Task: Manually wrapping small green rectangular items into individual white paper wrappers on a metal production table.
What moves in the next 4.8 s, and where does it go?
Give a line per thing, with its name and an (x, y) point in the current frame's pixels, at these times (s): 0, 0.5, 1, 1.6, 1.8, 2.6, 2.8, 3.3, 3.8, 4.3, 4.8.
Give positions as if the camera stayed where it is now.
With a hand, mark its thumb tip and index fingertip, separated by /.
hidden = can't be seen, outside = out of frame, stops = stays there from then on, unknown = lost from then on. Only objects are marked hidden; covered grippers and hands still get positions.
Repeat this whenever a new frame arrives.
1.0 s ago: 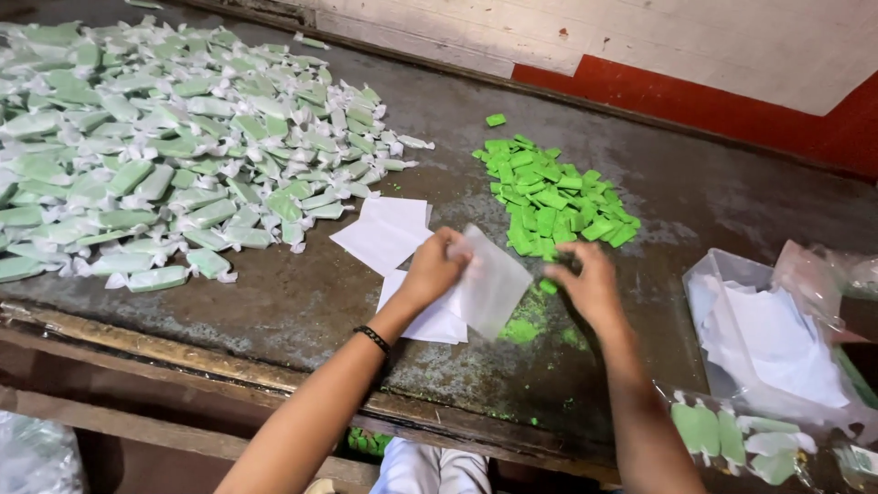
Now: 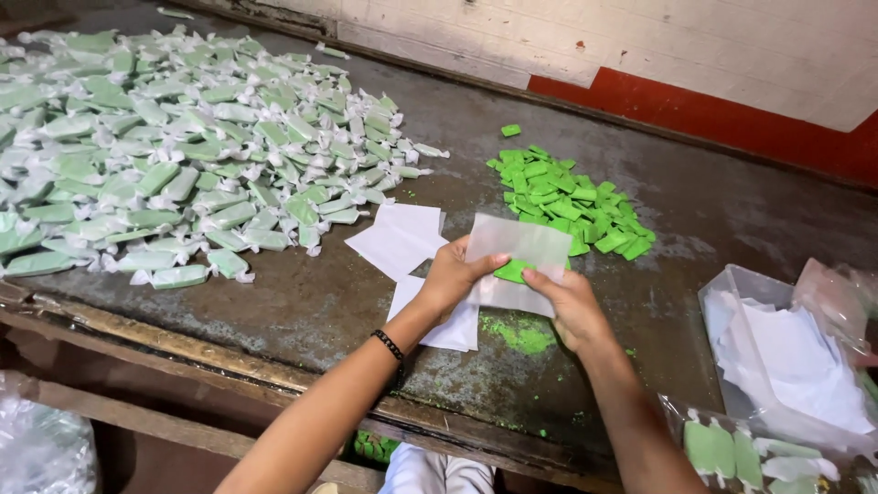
translucent white paper wrapper: (519, 263) (518, 270) (531, 266) (534, 267) (531, 275) (520, 254) (538, 250) (533, 256) (526, 275) (524, 268) (537, 273)
small green rectangular piece: (514, 270) (516, 271) (528, 265) (534, 265) (527, 274) (516, 267) (530, 265) (530, 273) (526, 282) (528, 270) (539, 273)
left hand: (512, 257)/(503, 248) (522, 262)/(512, 257) (477, 249)/(493, 191) (493, 290)/(521, 235) (515, 292)/(515, 279) (512, 264)/(502, 251) (507, 263)/(486, 201) (515, 268)/(502, 232) (516, 278)/(517, 270) (508, 277)/(511, 265) (521, 286)/(510, 283)
right hand: (523, 268)/(527, 267) (528, 273)/(530, 270) (545, 271)/(544, 267) (546, 269)/(543, 270) (536, 276)/(539, 280) (529, 269)/(542, 238) (545, 263)/(565, 232) (543, 271)/(559, 233) (547, 272)/(540, 266) (552, 268)/(549, 265) (563, 260)/(572, 264)

